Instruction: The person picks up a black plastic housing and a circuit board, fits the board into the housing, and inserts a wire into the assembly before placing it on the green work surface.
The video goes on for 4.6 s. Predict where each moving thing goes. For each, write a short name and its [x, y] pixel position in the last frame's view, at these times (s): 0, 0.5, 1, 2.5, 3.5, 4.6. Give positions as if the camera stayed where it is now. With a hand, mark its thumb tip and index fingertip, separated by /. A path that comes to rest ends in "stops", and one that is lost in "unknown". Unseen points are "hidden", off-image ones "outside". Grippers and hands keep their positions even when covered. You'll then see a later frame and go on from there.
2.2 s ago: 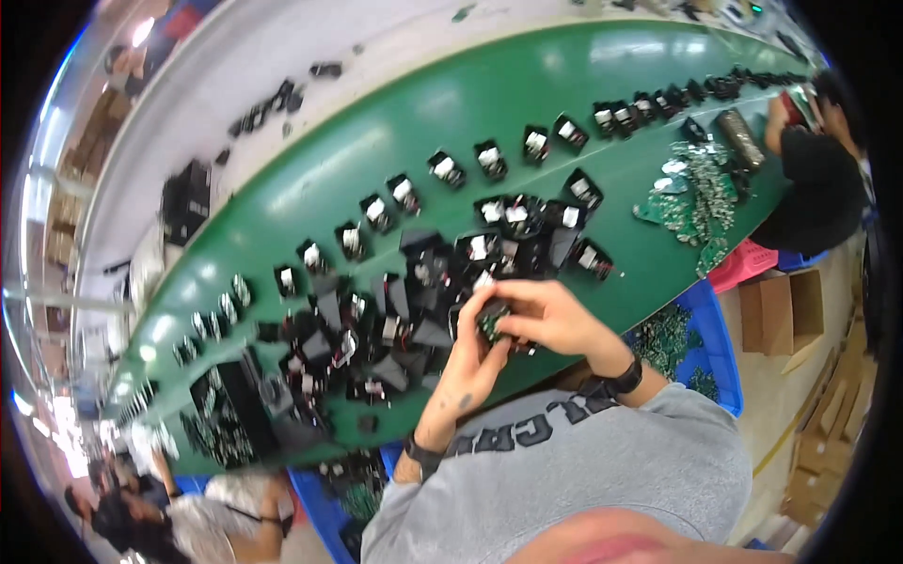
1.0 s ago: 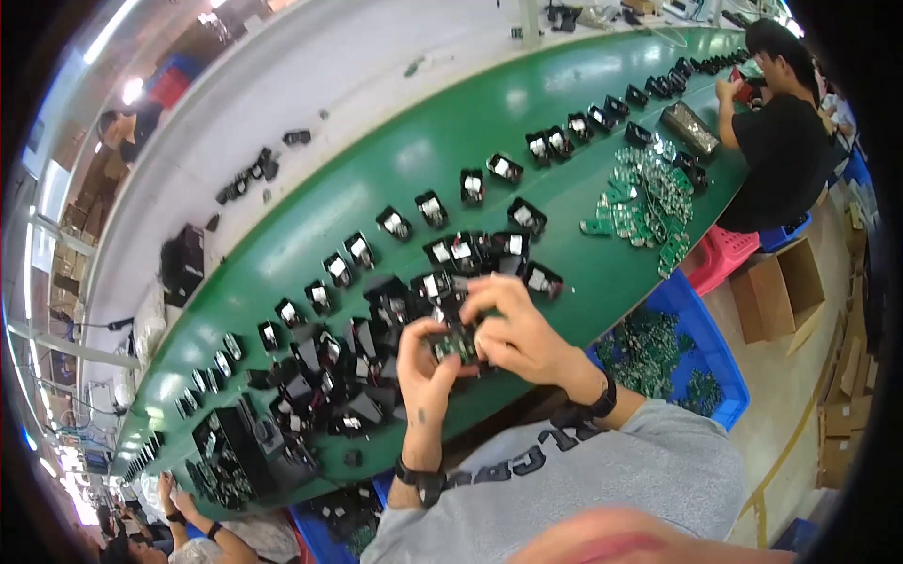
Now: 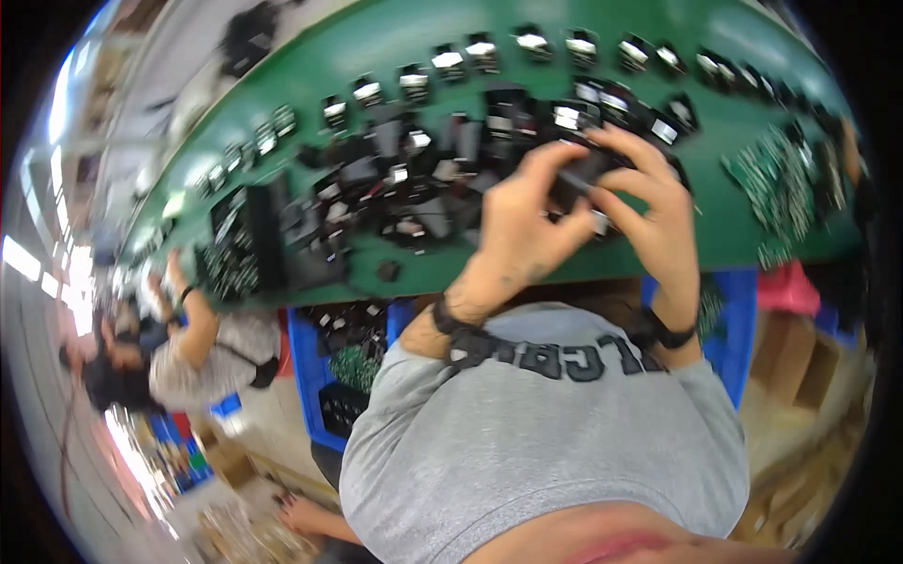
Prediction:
black plastic housing: [581, 179] [547, 211] [546, 183] [310, 101] [294, 126] [294, 126]
green circuit board: [571, 206] [531, 221] hidden hidden [292, 125] [292, 125]
black plastic housing: hidden hidden hidden [520, 197] [541, 224] [544, 214]
green circuit board: hidden hidden hidden [739, 182] [717, 191] [716, 220]
left hand: [584, 201]/[579, 150] [557, 201]/[574, 196] [568, 201]/[551, 150] [315, 97]/[313, 87] [572, 232]/[574, 189] [562, 228]/[571, 188]
right hand: [605, 197]/[607, 184] [596, 233]/[587, 219] [590, 173]/[588, 166] [769, 227]/[772, 219] [707, 193]/[735, 186] [712, 247]/[708, 212]

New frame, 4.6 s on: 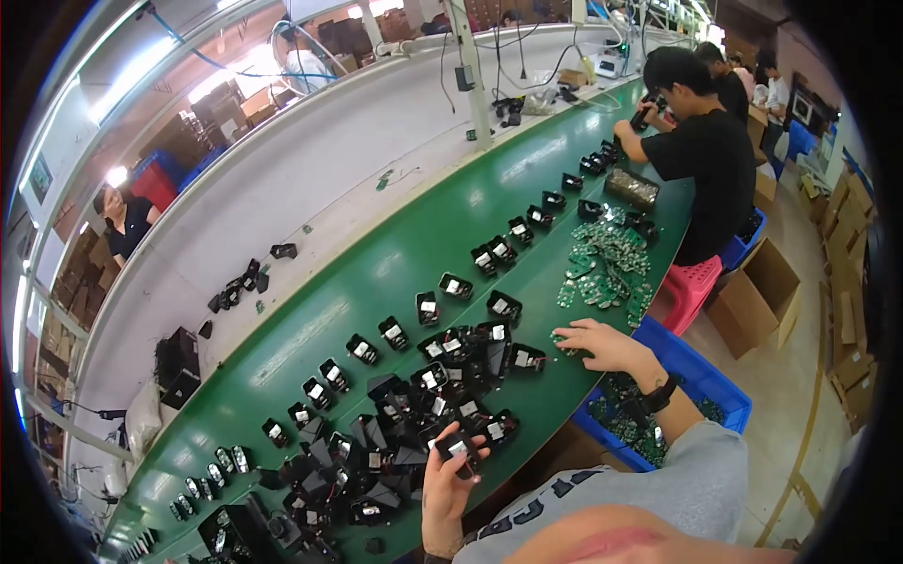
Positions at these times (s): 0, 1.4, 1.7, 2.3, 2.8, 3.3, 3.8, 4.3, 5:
black plastic housing: [457, 451] [457, 415] [457, 416] [487, 421] [497, 417] [469, 434] [467, 426] [493, 434] [475, 429]
green circuit board: [569, 345] [477, 446] [477, 444] [468, 433] [478, 430] [465, 439] [454, 432] [475, 441] [474, 437]
left hand: [461, 456]/[451, 426] [456, 424]/[434, 394] [455, 424]/[433, 395] [482, 455]/[446, 401] [488, 449]/[453, 401] [482, 452]/[447, 409] [481, 446]/[439, 404] [482, 443]/[456, 422] [474, 445]/[448, 432]
right hand: [583, 363]/[560, 347] [496, 459]/[477, 438] [496, 458]/[477, 438] [501, 448]/[471, 440] [478, 436]/[461, 404] [476, 447]/[455, 409] [488, 453]/[476, 449] [489, 425]/[488, 425] [486, 435]/[485, 429]

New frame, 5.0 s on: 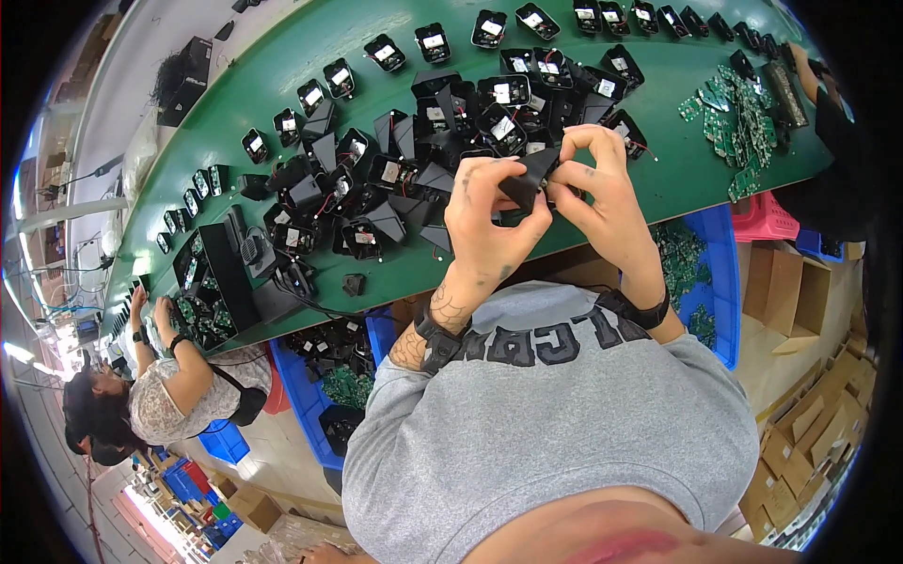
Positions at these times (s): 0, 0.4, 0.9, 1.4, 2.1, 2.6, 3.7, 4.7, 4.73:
black plastic housing: [529, 178] [533, 182] [547, 196] [544, 188] [515, 154] hidden [485, 187] [229, 178] [228, 179]
green circuit board: [546, 188] [546, 191] [545, 196] [545, 188] hidden hidden [487, 188] [230, 178] [228, 178]
left hand: [537, 196]/[515, 163] [539, 199]/[520, 166] [529, 183]/[527, 173] [534, 187]/[524, 161] [526, 164]/[504, 140] [455, 109]/[433, 94] [473, 157]/[463, 145] [218, 173]/[219, 163] [222, 172]/[221, 163]
right hand: [557, 192]/[560, 184] [558, 192]/[562, 175] [582, 214]/[565, 200] [572, 192]/[567, 181] [544, 153]/[541, 146] [491, 132]/[480, 120] [500, 163]/[498, 151] [677, 126]/[692, 125] [674, 122]/[693, 124]

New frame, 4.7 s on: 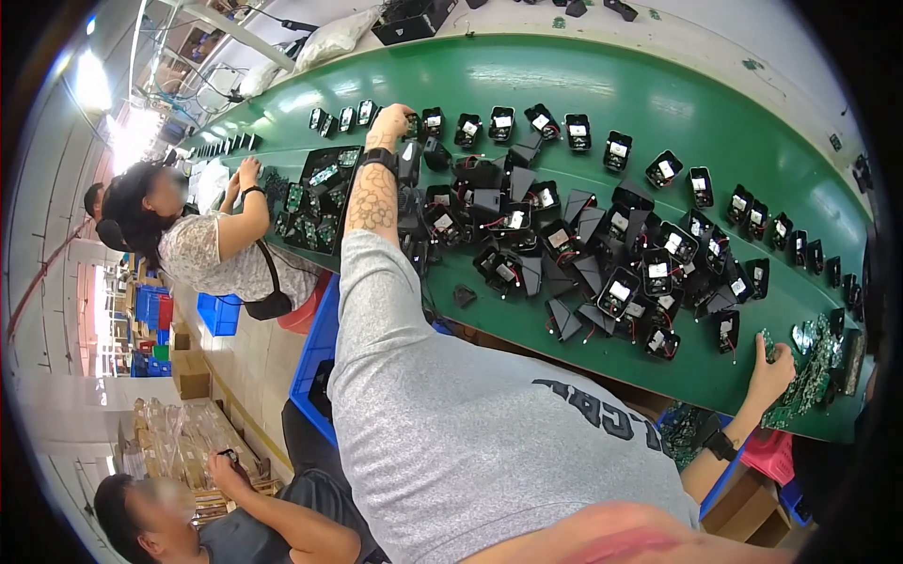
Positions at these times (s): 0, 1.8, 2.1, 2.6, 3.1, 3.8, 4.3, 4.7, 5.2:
black plastic housing: [411, 125] [477, 155] stops
green circuit board: [411, 124] [477, 153] stops
black plastic housing: hidden [603, 287] [639, 302] [650, 308] [650, 308] [660, 314] [664, 317] stops
green circuit board: hidden [779, 350] [775, 349] [673, 335] [662, 334] [659, 344] [666, 318] stops
left hand: [408, 115]/[412, 106] [593, 262]/[614, 260] [635, 276]/[649, 271] [650, 300]/[655, 273] [655, 306]/[658, 276] [655, 299]/[661, 281] [660, 339]/[676, 279] [653, 345]/[678, 275] [653, 348]/[677, 279]
right hand: [764, 341]/[775, 350] [772, 357]/[782, 339] [764, 360]/[776, 341] [663, 369]/[692, 325] [658, 363]/[679, 326] [643, 372]/[665, 327] [652, 353]/[666, 315] [672, 334]/[673, 320] [681, 324]/[700, 284]

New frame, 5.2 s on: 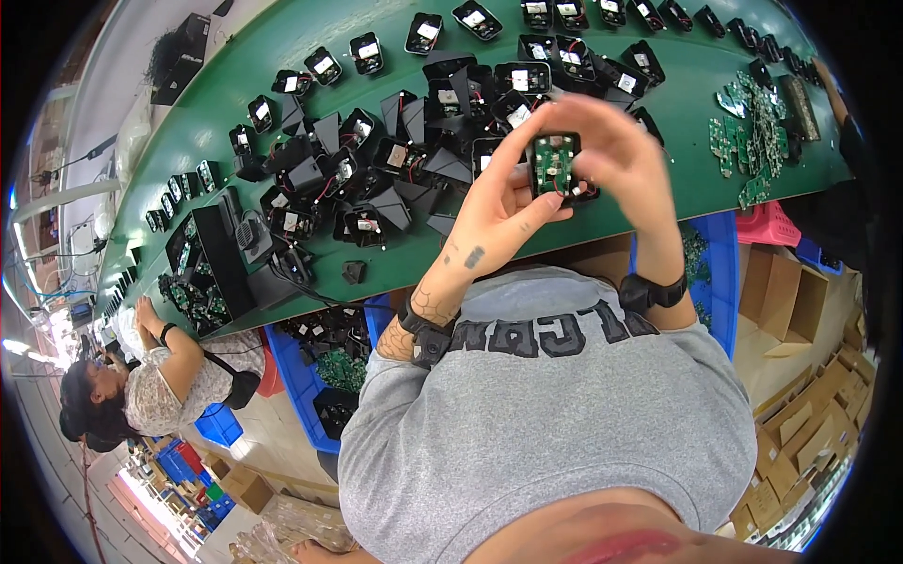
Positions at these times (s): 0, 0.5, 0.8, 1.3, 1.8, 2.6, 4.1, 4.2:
black plastic housing: [555, 165] [552, 170] [518, 139] [533, 163] [524, 144] [524, 146] [468, 161] [404, 166]
green circuit board: [555, 165] [551, 173] [515, 143] [533, 166] [535, 154] [534, 148] [501, 142] [459, 138]
left hand: [558, 202]/[537, 112] [552, 203]/[551, 140] [537, 169]/[496, 104] [526, 166]/[513, 121] [530, 167]/[514, 124] [535, 171]/[519, 128] [499, 151]/[493, 126] [429, 130]/[429, 109]
right hand: [575, 157]/[570, 101] [548, 172]/[538, 124] [564, 180]/[558, 142] [564, 169]/[559, 168] [556, 169]/[559, 166] [554, 163]/[565, 139] [524, 157]/[513, 144] [527, 181]/[506, 160]

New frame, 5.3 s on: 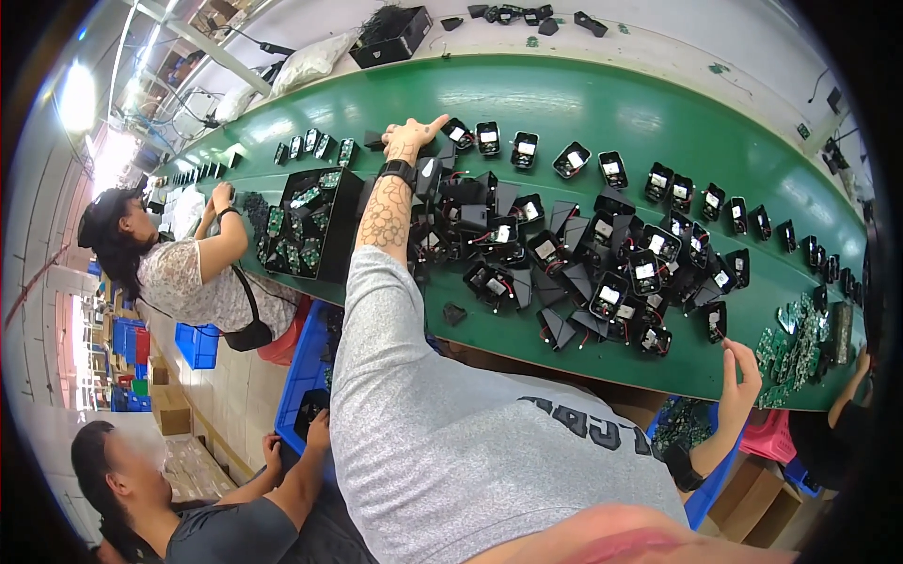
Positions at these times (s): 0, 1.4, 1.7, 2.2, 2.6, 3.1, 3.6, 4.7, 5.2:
bunch of black plastic housings: [476, 138] [531, 158] [531, 159] [527, 160] [508, 125] [438, 110] [277, 307] [360, 325] hidden
left hand: [448, 120]/[412, 123] [542, 172]/[533, 134] [543, 168]/[537, 138] [537, 156]/[536, 137] [508, 107]/[502, 101] [425, 75]/[439, 82] [268, 306]/[291, 292] [387, 308]/[372, 313] [307, 319]/[291, 313]
right hand: [730, 353]/[729, 345] [723, 354]/[721, 347] [715, 352]/[712, 345] [711, 355]/[708, 348] [720, 355]/[718, 346] [721, 350]/[717, 341] [747, 327]/[743, 317] [736, 308]/[732, 299] [751, 341]/[749, 328]

